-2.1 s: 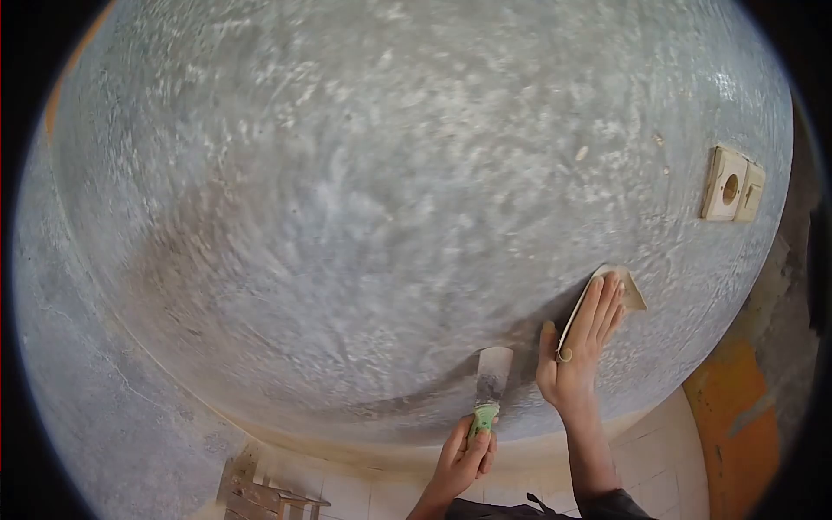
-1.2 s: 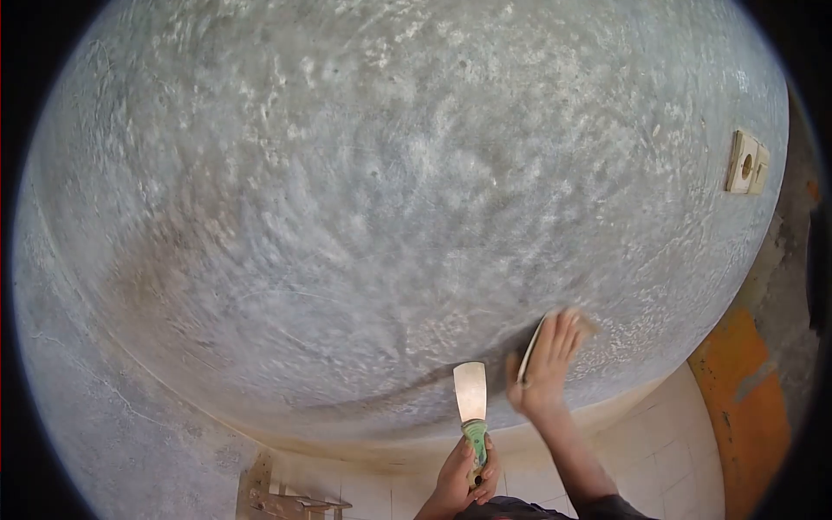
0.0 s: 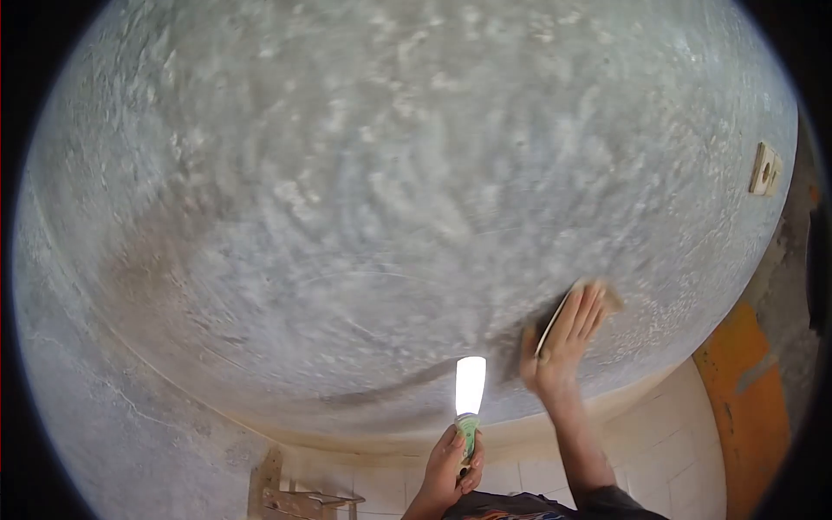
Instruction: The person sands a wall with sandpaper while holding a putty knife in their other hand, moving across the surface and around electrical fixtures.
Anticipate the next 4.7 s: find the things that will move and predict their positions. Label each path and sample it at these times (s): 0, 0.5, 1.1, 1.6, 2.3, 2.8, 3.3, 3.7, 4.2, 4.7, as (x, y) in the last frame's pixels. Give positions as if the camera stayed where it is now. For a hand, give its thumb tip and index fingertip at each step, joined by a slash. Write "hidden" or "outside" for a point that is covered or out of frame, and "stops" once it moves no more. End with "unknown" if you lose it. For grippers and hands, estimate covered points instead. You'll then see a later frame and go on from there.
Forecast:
putty knife with green handle: (467, 412) (353, 413) (333, 408) (308, 405) (209, 394) (205, 396) (210, 389) (231, 393) (251, 397) (279, 400)
folded sandpaper sheet: (572, 313) (457, 333) (410, 382) (383, 376) (255, 349) (229, 356) (267, 378) (302, 399) (321, 397) (357, 395)
left hand: (459, 434)/(480, 438) (340, 429)/(366, 431) (339, 436)/(338, 422) (294, 419)/(316, 415) (209, 405)/(216, 403) (201, 403)/(211, 402) (199, 394)/(220, 396) (225, 402)/(242, 405) (242, 402)/(257, 415) (264, 403)/(288, 415)
right hand: (520, 333)/(570, 296) (412, 349)/(449, 315) (388, 390)/(407, 355) (365, 383)/(380, 346) (245, 357)/(249, 331) (225, 360)/(223, 334) (257, 379)/(262, 357) (283, 398)/(301, 379) (306, 389)/(328, 382) (338, 386)/(365, 376)

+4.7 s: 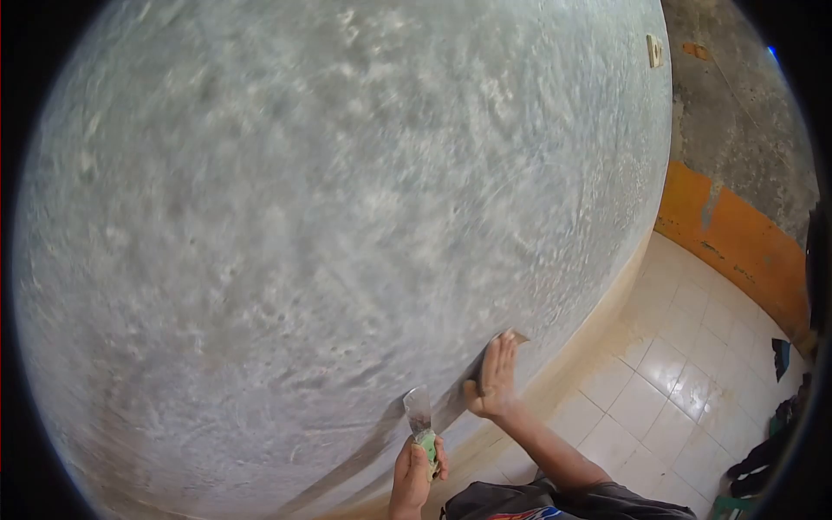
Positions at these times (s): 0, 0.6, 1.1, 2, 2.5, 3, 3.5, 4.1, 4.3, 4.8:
putty knife with green handle: (422, 432) (517, 357) (547, 324) (570, 286) (608, 254) (611, 241) (618, 231) (645, 197) (649, 192) (654, 184)
folded sandpaper sheet: (497, 359) (587, 211) (606, 195) (598, 240) (620, 215) (628, 215) (639, 182) (652, 173) (664, 118) (668, 121)
left hand: (412, 446)/(438, 441) (515, 368)/(530, 369) (546, 332)/(560, 337) (570, 292)/(578, 293) (608, 253)/(610, 261) (612, 239)/(612, 246) (619, 228)/(624, 239) (648, 196)/(651, 204) (652, 189)/(654, 199) (661, 184)/(658, 187)
right hand: (466, 371)/(496, 331) (553, 243)/(577, 193) (580, 220)/(603, 178) (576, 255)/(592, 219) (601, 231)/(612, 198) (612, 226)/(626, 197) (626, 194)/(638, 167) (642, 183)/(646, 159) (655, 131)/(661, 111) (660, 131)/(666, 114)

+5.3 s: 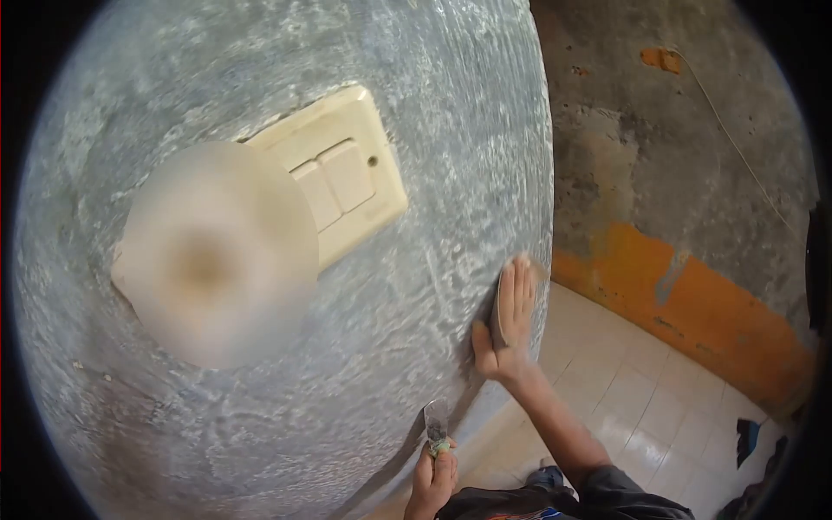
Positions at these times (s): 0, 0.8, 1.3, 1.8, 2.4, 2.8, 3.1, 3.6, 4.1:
putty knife with green handle: (438, 438) (509, 373) (496, 382) (432, 442) (358, 497) (353, 505) (351, 518) outside outside
folded sandpaper sheet: (511, 298) (528, 317) (520, 320) (483, 332) (412, 433) (378, 418) (370, 436) (335, 476) (270, 515)
left hand: (442, 450)/(454, 448) (521, 379)/(527, 366) (511, 392)/(517, 371) (445, 457)/(457, 435) (349, 516)/(373, 485) outside/(377, 502) outside/(375, 516) outside outside
right hand: (471, 333)/(505, 278) (504, 349)/(510, 301) (500, 352)/(503, 300) (452, 368)/(472, 308) (387, 450)/(401, 408) (354, 445)/(363, 400) (354, 465)/(352, 420) (320, 488)/(306, 450) outside/(254, 500)

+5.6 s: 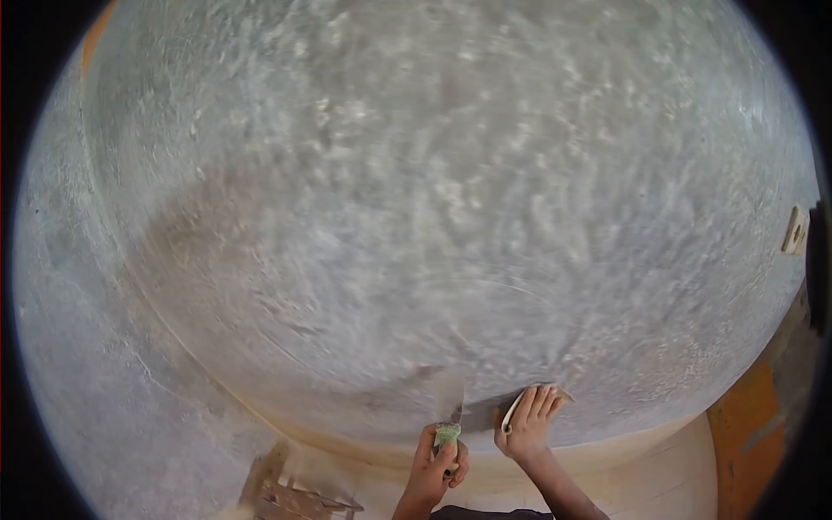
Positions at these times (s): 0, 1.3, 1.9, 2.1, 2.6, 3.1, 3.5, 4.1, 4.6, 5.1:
putty knife with green handle: (449, 420) (331, 399) (299, 385) (306, 384) (315, 392) (342, 404) (403, 418) (444, 424) (475, 423) (564, 417)
folded sandpaper sheet: (532, 404) (404, 360) (371, 356) (365, 380) (392, 393) (431, 402) (505, 386) (515, 410) (542, 413) (631, 396)
left hand: (449, 442)/(454, 432) (316, 411)/(343, 415) (287, 388)/(302, 399) (287, 387)/(305, 399) (300, 394)/(309, 408) (329, 404)/(343, 420) (386, 424)/(405, 434) (426, 426)/(447, 437) (458, 426)/(472, 440) (552, 421)/(562, 430)
right hand: (507, 404)/(545, 375) (373, 371)/(401, 335) (342, 352)/(377, 341) (339, 374)/(372, 371) (372, 384)/(406, 385) (418, 397)/(454, 388) (469, 389)/(516, 369) (490, 407)/(537, 387) (518, 404)/(565, 397) (613, 390)/(653, 379)

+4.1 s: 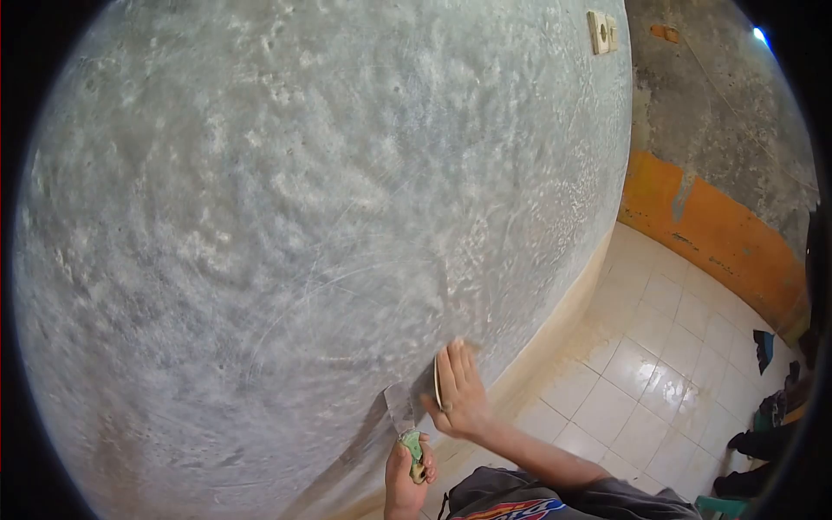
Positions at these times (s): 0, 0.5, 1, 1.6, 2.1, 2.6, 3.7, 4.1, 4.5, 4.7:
putty knife with green handle: (408, 432) (432, 407) (501, 335) (534, 291) (551, 266) (594, 215) (620, 168) (630, 158) stops
folded sandpaper sheet: (451, 370) (478, 349) (542, 269) (572, 225) (585, 218) (613, 164) (628, 111) (629, 87) (627, 105) (623, 85)
left hand: (396, 447)/(423, 438) (420, 423)/(445, 421) (493, 347)/(509, 346) (524, 302)/(544, 306) (545, 272)/(561, 281) (598, 221)/(601, 226) (626, 167)/(629, 178) (638, 159)/(635, 164) stops
right hand: (429, 386)/(450, 337) (451, 360)/(484, 320) (521, 277)/(550, 240) (565, 232)/(576, 203) (568, 224)/(593, 198) (601, 174)/(612, 147) (620, 124)/(625, 101) (627, 106)/(625, 81) (628, 120)/(620, 95) (627, 107)/(620, 79)

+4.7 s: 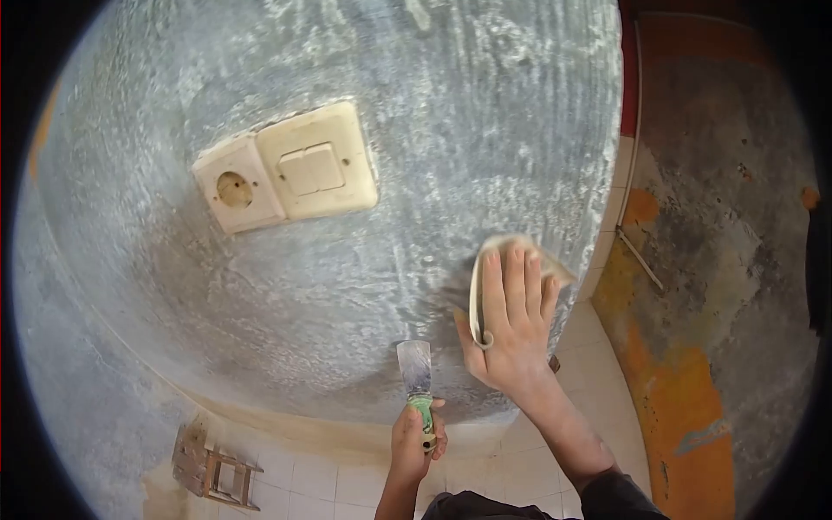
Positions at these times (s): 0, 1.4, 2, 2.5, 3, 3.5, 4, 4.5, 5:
putty knife with green handle: (419, 395) (270, 386) (258, 384) (217, 371) (206, 381) (195, 379) (178, 368) (150, 356) (141, 351)
folded sandpaper sheet: (512, 283) (328, 349) (287, 307) (247, 325) (240, 362) (233, 363) (217, 359) (176, 347) (129, 311)
left hand: (409, 408)/(438, 404) (259, 395)/(284, 398) (248, 393)/(273, 395) (208, 380)/(229, 384) (199, 387)/(212, 397) (188, 385)/(202, 393) (172, 373)/(185, 379) (146, 361)/(155, 367) (137, 356)/(145, 362)
right hand: (470, 333)/(491, 270) (312, 355)/(322, 327) (271, 334)/(275, 294) (236, 338)/(242, 311) (233, 365)/(238, 346) (227, 366)/(230, 343) (212, 368)/(211, 341) (176, 348)/(174, 333) (136, 322)/(122, 299)

